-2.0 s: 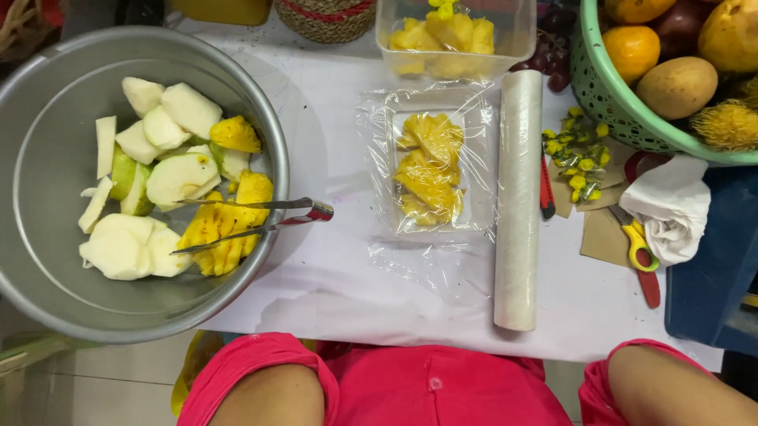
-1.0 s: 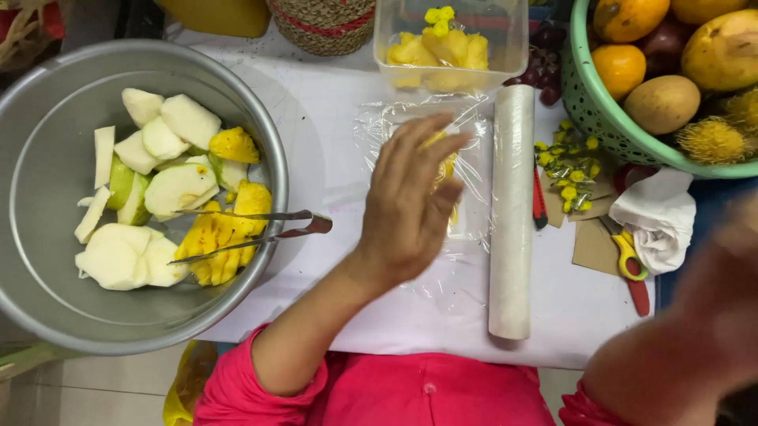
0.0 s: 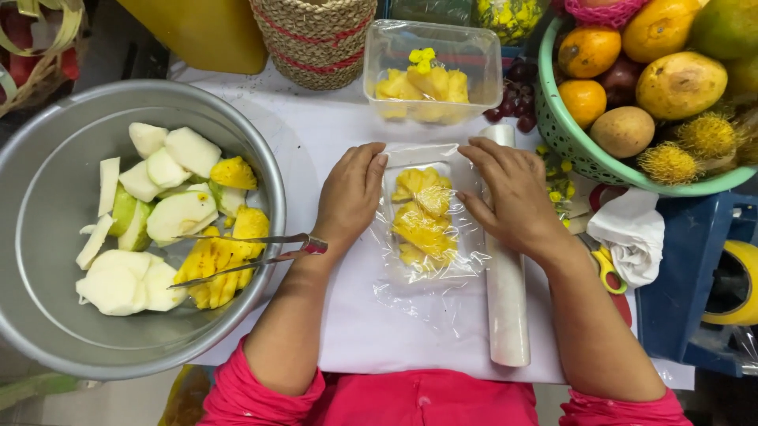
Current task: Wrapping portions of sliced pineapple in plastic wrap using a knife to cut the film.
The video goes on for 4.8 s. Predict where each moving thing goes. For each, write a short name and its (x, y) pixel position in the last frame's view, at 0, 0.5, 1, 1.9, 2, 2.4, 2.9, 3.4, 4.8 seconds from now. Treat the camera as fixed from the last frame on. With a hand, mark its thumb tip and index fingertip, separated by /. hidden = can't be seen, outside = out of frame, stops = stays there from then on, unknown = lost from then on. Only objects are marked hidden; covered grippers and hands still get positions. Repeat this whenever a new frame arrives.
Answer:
left hand: (377, 152)/(380, 144) (372, 166)/(375, 180) (370, 168)/(372, 148) (370, 210)/(361, 176) (368, 209)/(361, 174) (355, 191)/(356, 164) (404, 168)/(400, 139) (396, 177)/(391, 149) (398, 177)/(397, 153)
right hand: (467, 192)/(461, 151) (494, 183)/(486, 159) (484, 194)/(476, 180) (485, 193)/(480, 170) (484, 194)/(478, 172) (485, 190)/(480, 160) (452, 162)/(443, 143) (455, 168)/(448, 150) outside/(756, 375)

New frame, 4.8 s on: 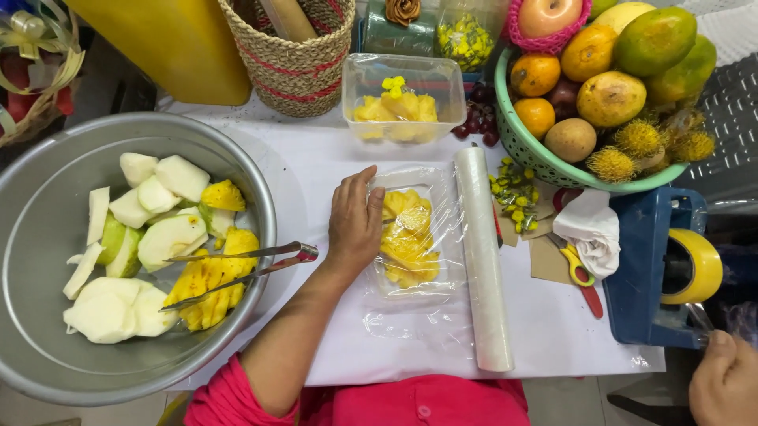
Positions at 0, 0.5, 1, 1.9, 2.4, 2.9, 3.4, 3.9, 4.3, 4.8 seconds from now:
piece of clear tape: (701, 322) (700, 315) (700, 321) (701, 331) (702, 339) (583, 257) (441, 159) (410, 156) (406, 159) (400, 172)
right hand: (729, 332)/(714, 350) (710, 327)/(700, 324) unknown

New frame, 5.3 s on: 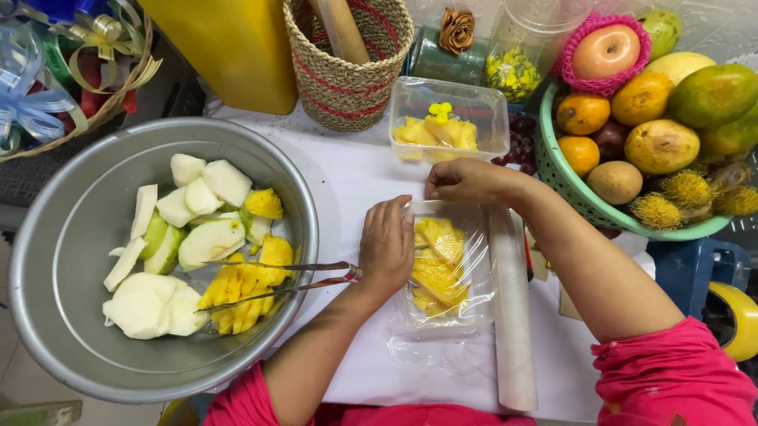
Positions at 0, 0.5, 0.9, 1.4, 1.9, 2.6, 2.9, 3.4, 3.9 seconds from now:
piece of clear tape: (431, 200) (436, 200) (447, 193) (443, 190) (440, 193) (436, 197) (445, 192) (455, 195) (441, 197)
right hand: (431, 194)/(429, 193) (434, 195)/(435, 192) (445, 183)/(443, 179) (443, 176)/(438, 177) (438, 182)/(435, 183) (433, 192)/(432, 190) (442, 182)/(437, 180) (454, 183)/(448, 181) (443, 186)/(439, 188)

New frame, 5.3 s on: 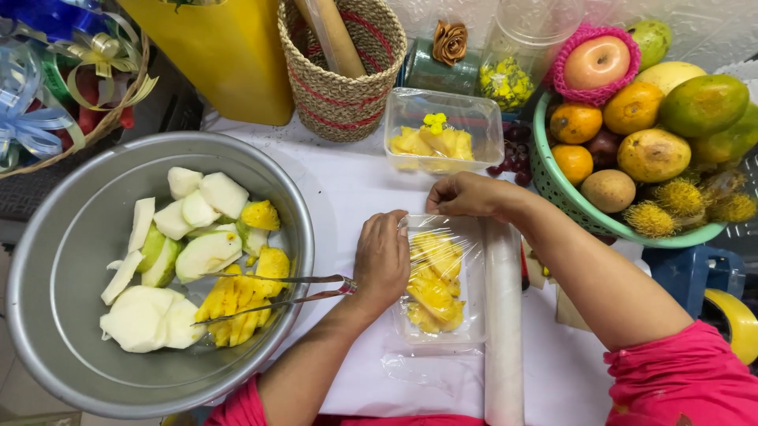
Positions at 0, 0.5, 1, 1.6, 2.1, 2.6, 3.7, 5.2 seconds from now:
roll of plastic wrap: (502, 309) (502, 309) (502, 309) (502, 309) (502, 309) (502, 309) (502, 309) (509, 286)
clear tray of pineapple slices: (436, 280) (436, 280) (436, 280) (436, 280) (436, 280) (436, 280) (436, 280) (440, 265)
right hand: (432, 210)/(428, 209) (435, 212)/(426, 213) (439, 212)/(430, 200) (436, 213)/(438, 205) (438, 211)/(439, 210) (435, 213)/(436, 221) (503, 283)/(502, 258) (499, 272)/(496, 238)

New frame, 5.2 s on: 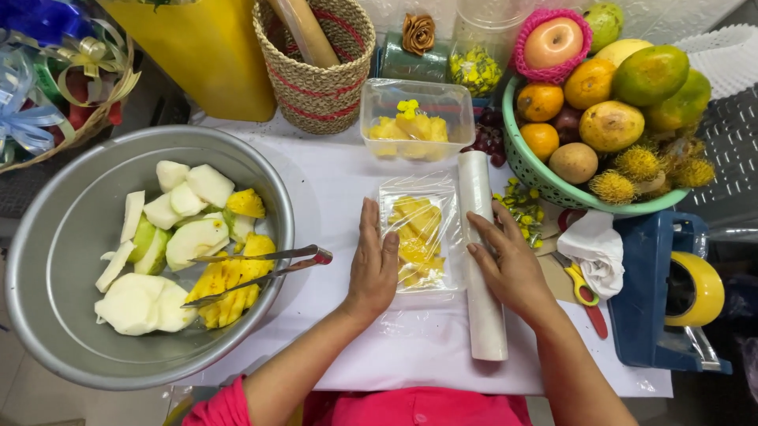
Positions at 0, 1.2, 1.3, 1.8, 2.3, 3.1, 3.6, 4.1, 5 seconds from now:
sheet of clear cling film: (420, 253) (421, 256) (421, 256) (421, 256) (419, 253) (420, 250) (420, 255) (423, 268) (422, 264)
left hand: (394, 233)/(371, 200) (402, 280)/(378, 225) (402, 295)/(376, 235) (399, 287)/(376, 241) (385, 179)/(381, 161) (384, 166)/(387, 177) (390, 180)/(390, 189) (392, 188)/(390, 203) (378, 187)/(381, 180)
right hand: (473, 244)/(469, 213) (467, 311)/(479, 257) (470, 311)/(478, 259) (475, 280)/(483, 245) (466, 179)/(444, 163) (453, 172)/(442, 166) (426, 170)/(423, 172) (421, 184)/(414, 185) (421, 184)/(415, 191)

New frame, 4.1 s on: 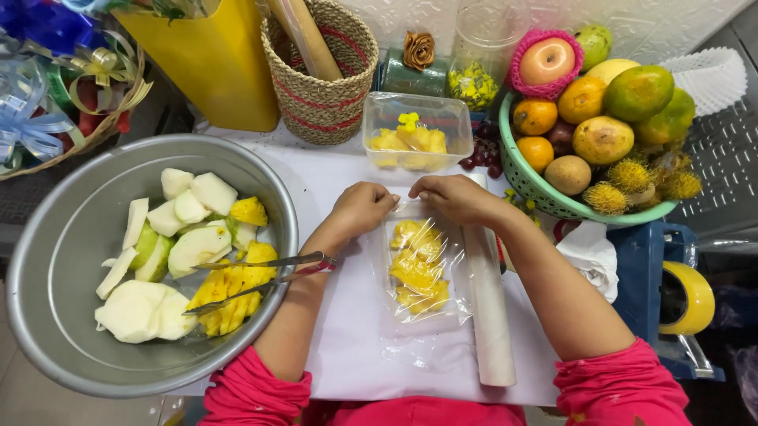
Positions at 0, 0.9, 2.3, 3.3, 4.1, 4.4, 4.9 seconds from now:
left hand: (393, 197)/(390, 211) (378, 195)/(382, 189) (388, 189)/(398, 196) (375, 258)/(369, 231) (376, 252)/(375, 230) (372, 257)/(370, 218) (363, 255)/(355, 224)
right hand: (421, 193)/(414, 194) (420, 194)/(414, 200) (440, 375)/(439, 355) (458, 360)/(443, 356) (465, 361)/(461, 369) (453, 368)/(445, 370) (454, 379)/(444, 372)

